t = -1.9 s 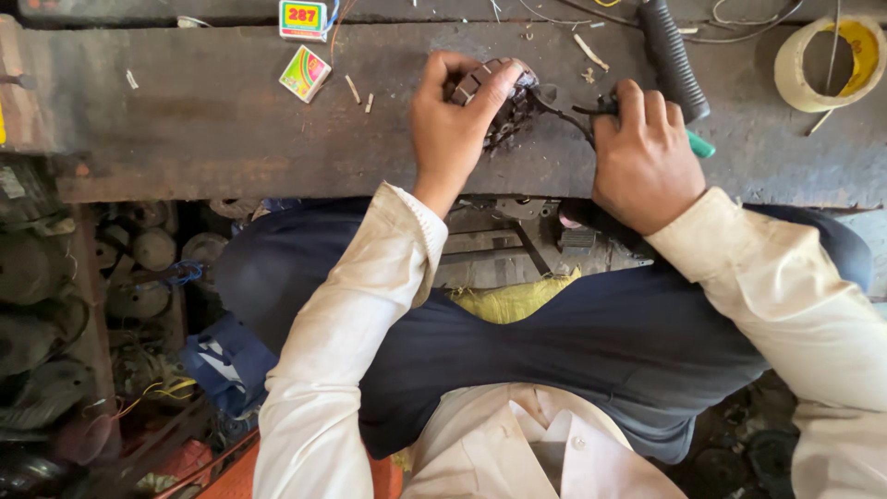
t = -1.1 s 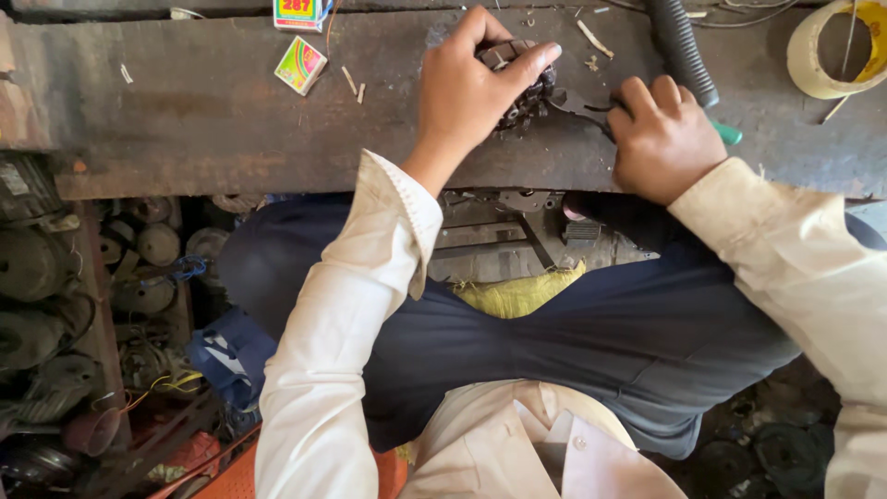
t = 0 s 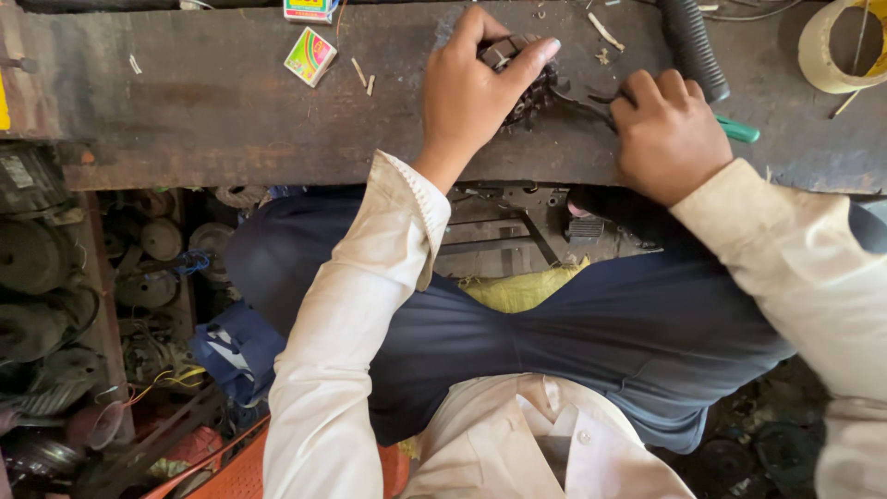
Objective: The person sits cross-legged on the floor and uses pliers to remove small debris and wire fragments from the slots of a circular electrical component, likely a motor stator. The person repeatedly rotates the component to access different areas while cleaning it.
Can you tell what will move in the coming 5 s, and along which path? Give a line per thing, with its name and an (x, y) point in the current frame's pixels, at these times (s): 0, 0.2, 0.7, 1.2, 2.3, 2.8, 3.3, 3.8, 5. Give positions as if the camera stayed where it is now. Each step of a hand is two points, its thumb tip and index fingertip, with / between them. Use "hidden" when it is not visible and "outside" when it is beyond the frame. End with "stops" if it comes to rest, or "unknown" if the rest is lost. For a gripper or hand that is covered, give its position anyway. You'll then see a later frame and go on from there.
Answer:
green-handled cutting pliers: (610, 111) (617, 104) (614, 107) (604, 116) (601, 109) (611, 98) (604, 110) (608, 117) (660, 74)
left hand: (553, 46)/(505, 44) (557, 51)/(510, 49) (548, 53)/(505, 48) (545, 48)/(500, 47) (536, 57)/(497, 49) (538, 57)/(498, 49) (541, 55)/(500, 46) (537, 60)/(499, 53) (531, 58)/(490, 32)
right hand: (625, 133)/(628, 123) (638, 129)/(636, 110) (637, 123)/(631, 110) (619, 142)/(619, 129) (626, 142)/(622, 122) (640, 123)/(632, 105) (624, 146)/(624, 124) (632, 148)/(621, 125) (669, 120)/(647, 75)

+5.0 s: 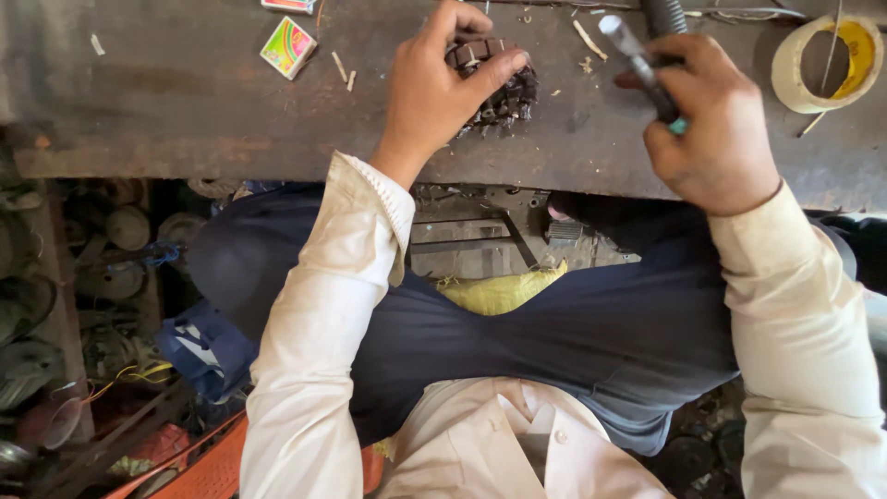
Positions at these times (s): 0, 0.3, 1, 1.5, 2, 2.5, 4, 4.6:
round motor stator: (492, 83) (509, 85) (563, 37) (563, 37) (563, 37) (563, 37) (491, 65) (463, 68)
green-handled cutting pliers: (649, 78) (688, 64) (675, 65) (606, 74) (602, 102) (586, 120) (659, 122) (591, 100)
left hand: (522, 58)/(482, 29) (525, 69)/(486, 16) (550, 140)/(555, 178) (510, 111)/(537, 156) (537, 108)/(557, 161) (550, 116)/(547, 110) (474, 89)/(448, 42) (433, 70)/(416, 28)
right hand: (656, 124)/(636, 78) (679, 98)/(668, 50) (734, 70)/(667, 78) (647, 92)/(625, 120) (623, 116)/(599, 123) (578, 152)/(570, 140) (679, 92)/(656, 133) (604, 153)/(595, 99)

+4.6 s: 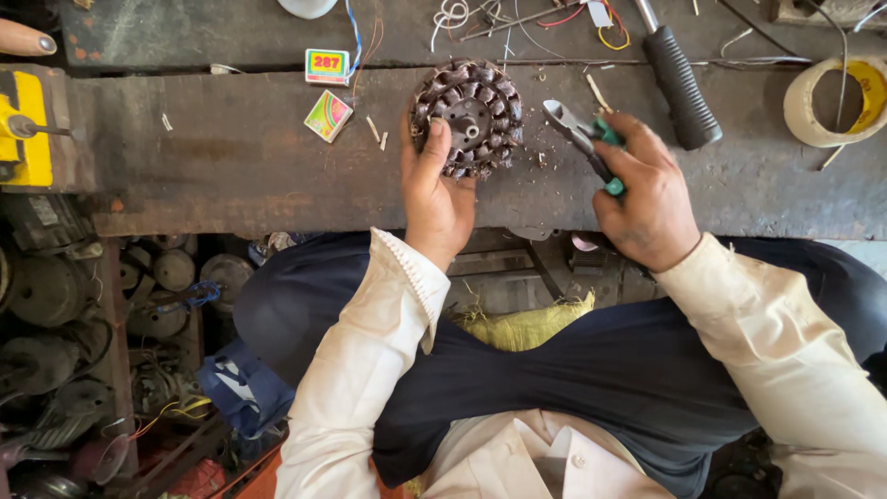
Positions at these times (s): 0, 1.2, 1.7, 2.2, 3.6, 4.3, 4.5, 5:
round motor stator: (466, 119) (478, 117) (456, 124) (469, 104) (483, 129) (467, 137) (470, 142) (485, 150)
green-handled cutting pliers: (589, 141) (595, 131) (571, 150) (575, 151) (583, 157) (575, 156) (571, 162) (578, 179)
left hand: (438, 124)/(423, 85) (410, 118)/(436, 89) (408, 125)/(415, 65) (454, 133)/(421, 60) (509, 128)/(462, 94) (452, 106)/(423, 94) (459, 109)/(429, 96) (484, 141)/(449, 118)
right hand: (605, 190)/(592, 140) (591, 174)/(593, 128) (570, 183)/(575, 151) (569, 187)/(560, 153) (605, 199)/(586, 155) (600, 198)/(578, 158) (596, 203)/(570, 163) (600, 222)/(583, 183)

